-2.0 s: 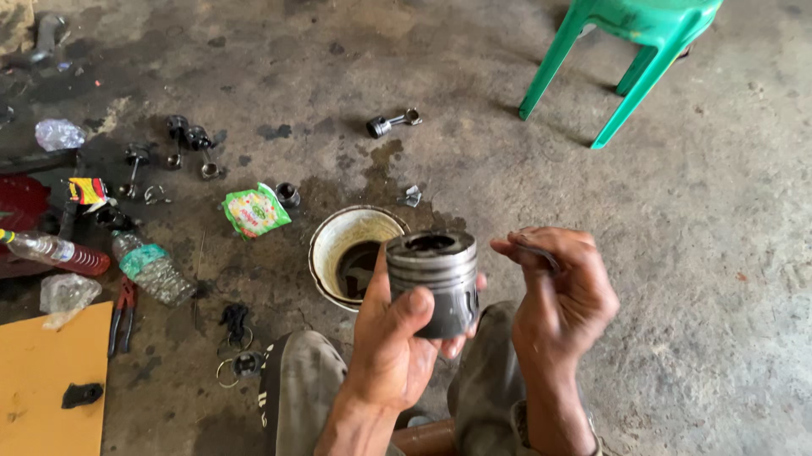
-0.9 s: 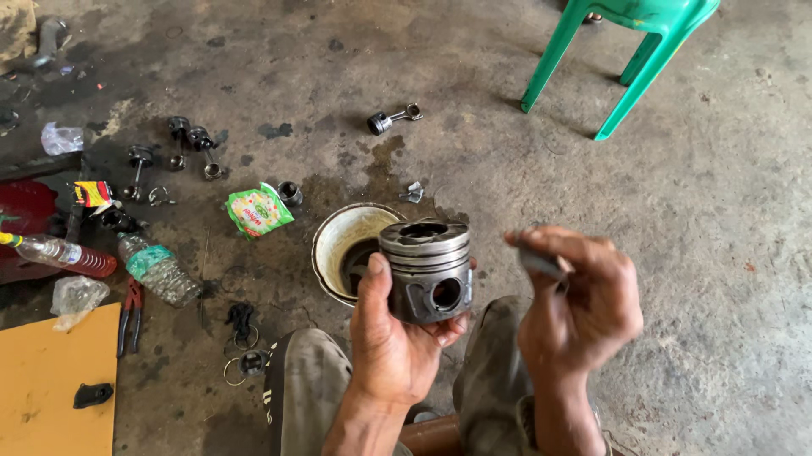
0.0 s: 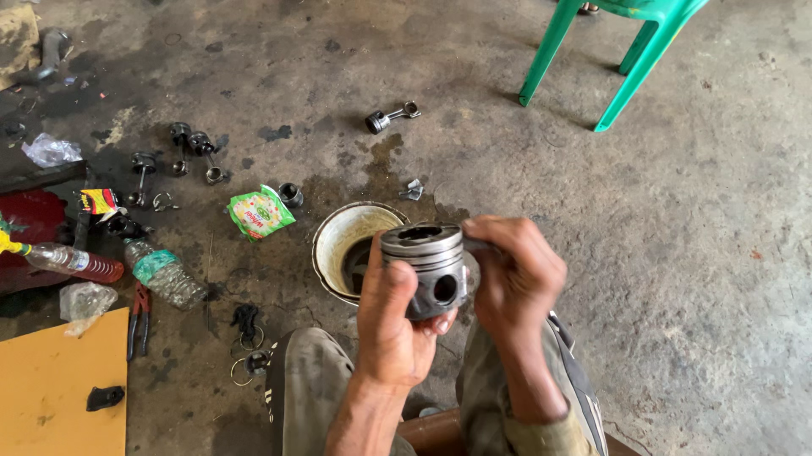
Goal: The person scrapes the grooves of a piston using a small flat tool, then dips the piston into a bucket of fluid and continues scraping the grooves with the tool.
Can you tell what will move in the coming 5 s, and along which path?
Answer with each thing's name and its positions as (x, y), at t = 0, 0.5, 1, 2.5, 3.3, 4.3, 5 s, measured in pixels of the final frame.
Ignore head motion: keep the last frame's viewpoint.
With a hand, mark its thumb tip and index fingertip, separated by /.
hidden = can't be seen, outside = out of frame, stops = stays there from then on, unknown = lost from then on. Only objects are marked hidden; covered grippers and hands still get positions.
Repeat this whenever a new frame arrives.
grooved metal piston: (425, 269) (433, 275) (443, 267) (447, 270) (441, 284) (438, 334) (458, 281)
small flat gray scraping tool: (477, 244) (512, 278) (487, 286) (484, 301) (535, 283) (474, 248) (506, 293)
left hand: (395, 266)/(424, 239) (372, 290)/(455, 248) (471, 313)/(422, 232) (449, 305)/(432, 235) (403, 301)/(438, 242) (376, 316)/(465, 279) (454, 326)/(460, 247)
right hand: (480, 244)/(477, 236) (511, 264)/(515, 268) (519, 266)/(504, 265) (512, 269)/(502, 273) (538, 267)/(532, 268) (474, 245)/(473, 229) (523, 266)/(518, 267)

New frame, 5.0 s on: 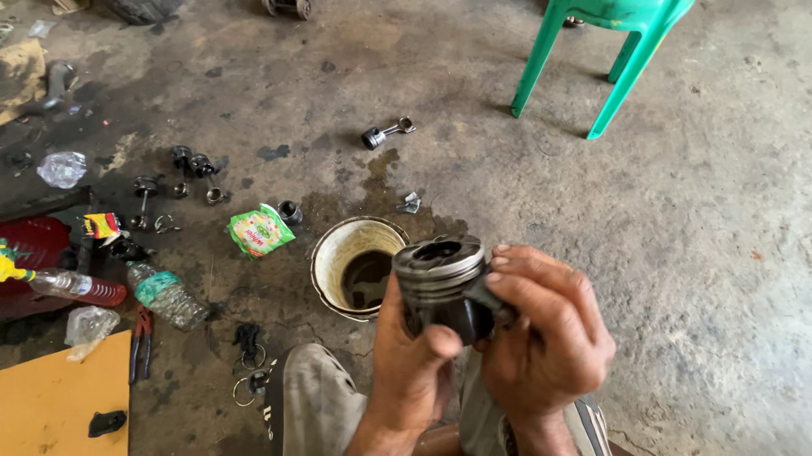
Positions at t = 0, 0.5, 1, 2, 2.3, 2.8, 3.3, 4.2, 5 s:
grooved metal piston: (443, 289) (437, 295) (446, 331) (478, 346) (442, 297) (440, 297) (438, 290) (440, 271) (438, 284)
small flat gray scraping tool: (490, 299) (486, 311) (491, 244) (472, 254) (546, 297) (499, 301) (556, 265) (494, 261) (482, 285)
left hand: (438, 333)/(446, 256) (459, 335)/(448, 270) (424, 385)/(470, 292) (449, 395)/(475, 290) (412, 330)/(456, 276) (436, 323)/(443, 261) (399, 303)/(443, 254) (414, 277)/(449, 254) (431, 302)/(451, 267)
right hand: (504, 273)/(500, 274) (481, 278)/(487, 281) (490, 241)/(491, 231) (479, 256)/(480, 239) (541, 281)/(546, 278) (508, 275)/(499, 268) (554, 261)/(556, 254) (496, 249)/(492, 241) (514, 268)/(498, 263)

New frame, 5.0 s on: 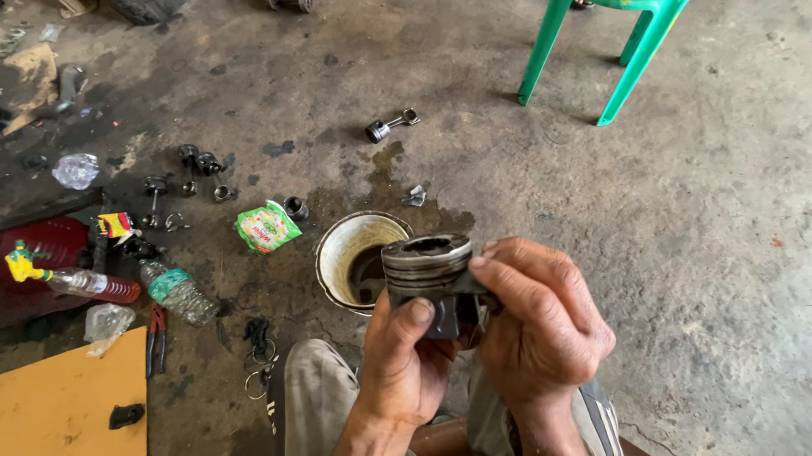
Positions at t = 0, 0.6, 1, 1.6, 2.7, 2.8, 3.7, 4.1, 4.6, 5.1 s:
grooved metal piston: (430, 282) (440, 279) (443, 293) (445, 293) (431, 292) (432, 300) (422, 287) (439, 290) (463, 289) (441, 301)
small flat gray scraping tool: (472, 285) (499, 270) (483, 247) (507, 291) (477, 279) (481, 292) (526, 272) (501, 298) (507, 306) (492, 268)
left hand: (421, 302)/(446, 264) (431, 300)/(449, 269) (408, 320)/(467, 272) (400, 294)/(458, 265) (458, 319)/(423, 232) (443, 330)/(432, 234) (361, 293)/(442, 266) (390, 304)/(432, 251) (453, 319)/(448, 262) (435, 315)/(445, 275)
right hand: (505, 267)/(488, 262) (504, 259)/(497, 250) (465, 245)/(467, 231) (527, 278)/(516, 277) (505, 265)/(484, 258) (502, 271)/(483, 264) (527, 260)/(539, 254) (526, 280)/(515, 280) (545, 283)/(522, 288) (507, 243)/(503, 243)

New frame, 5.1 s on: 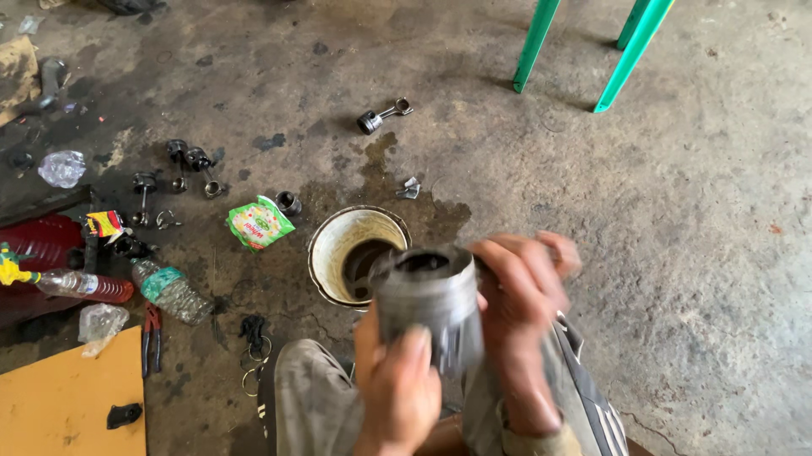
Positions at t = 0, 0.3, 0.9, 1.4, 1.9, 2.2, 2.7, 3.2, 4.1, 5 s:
grooved metal piston: (429, 307) (413, 313) (423, 301) (409, 305) (407, 291) (418, 296) (412, 304) (395, 329) (426, 329) (426, 323)
small flat gray scraping tool: (483, 270) (541, 253) (476, 325) (482, 233) (520, 262) (487, 278) (443, 318) (494, 252) (504, 316) (450, 316)
left hand: (422, 324)/(434, 278) (371, 339)/(432, 275) (415, 339)/(422, 269) (365, 329)/(423, 274) (373, 316)/(405, 262) (390, 315)/(427, 268) (463, 314)/(368, 277) (345, 351)/(384, 302) (374, 344)/(431, 306) (383, 337)/(401, 266)
right hand: (499, 243)/(494, 243) (538, 239)/(534, 241) (499, 293)/(491, 305) (477, 232)/(479, 221) (520, 255)/(524, 257) (484, 259)/(491, 265) (454, 296)/(450, 299) (482, 249)/(486, 245) (493, 310)/(489, 293) (453, 285)/(449, 286)

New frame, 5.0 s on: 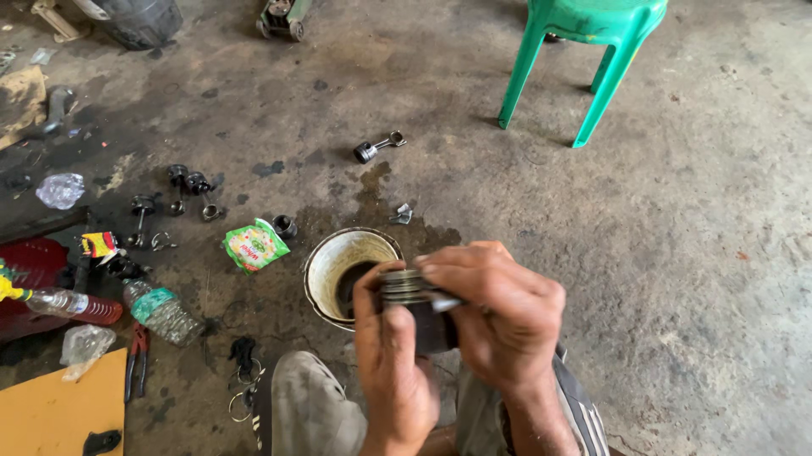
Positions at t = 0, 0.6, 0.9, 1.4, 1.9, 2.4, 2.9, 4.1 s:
grooved metal piston: (420, 309) (389, 328) (385, 327) (368, 324) (371, 351) (379, 324) (366, 310) (375, 324)
small flat gray scraping tool: (440, 299) (439, 337) (449, 323) (399, 348) (435, 329) (417, 351) (390, 320) (440, 289)
left hand: (385, 313)/(397, 266) (409, 370)/(368, 284) (372, 349)/(381, 282) (403, 374)/(380, 272) (364, 395)/(396, 291) (405, 361)/(383, 295) (367, 332)/(382, 265) (357, 330)/(397, 289)
right hand: (443, 273)/(440, 273) (426, 316)/(433, 317) (432, 291)/(434, 294) (387, 332)/(407, 317) (427, 301)/(432, 307) (410, 327)/(417, 318) (401, 290)/(400, 288) (425, 283)/(430, 281)

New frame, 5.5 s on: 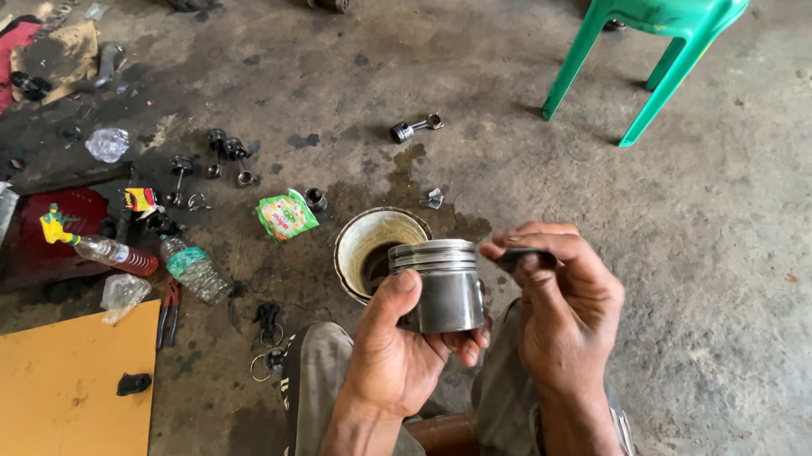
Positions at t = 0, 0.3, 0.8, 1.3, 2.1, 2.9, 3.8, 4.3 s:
grooved metal piston: (436, 284) (453, 308) (457, 310) (465, 289) (467, 288) (461, 272) (450, 288) (436, 292)
small flat gray scraping tool: (525, 258) (519, 281) (527, 286) (512, 305) (521, 266) (509, 257) (510, 272) (487, 302)
left hand: (403, 275)/(463, 274) (426, 306)/(466, 268) (443, 313)/(483, 263) (462, 309)/(485, 240) (427, 273)/(461, 241) (433, 264)/(454, 240) (441, 300)/(454, 254) (459, 332)/(459, 260)
right hand: (526, 254)/(515, 251) (512, 266)/(511, 269) (524, 280)/(512, 267) (502, 289)/(505, 280) (513, 257)/(515, 250) (500, 245)/(496, 241) (500, 259)/(501, 260) (482, 276)/(489, 278)

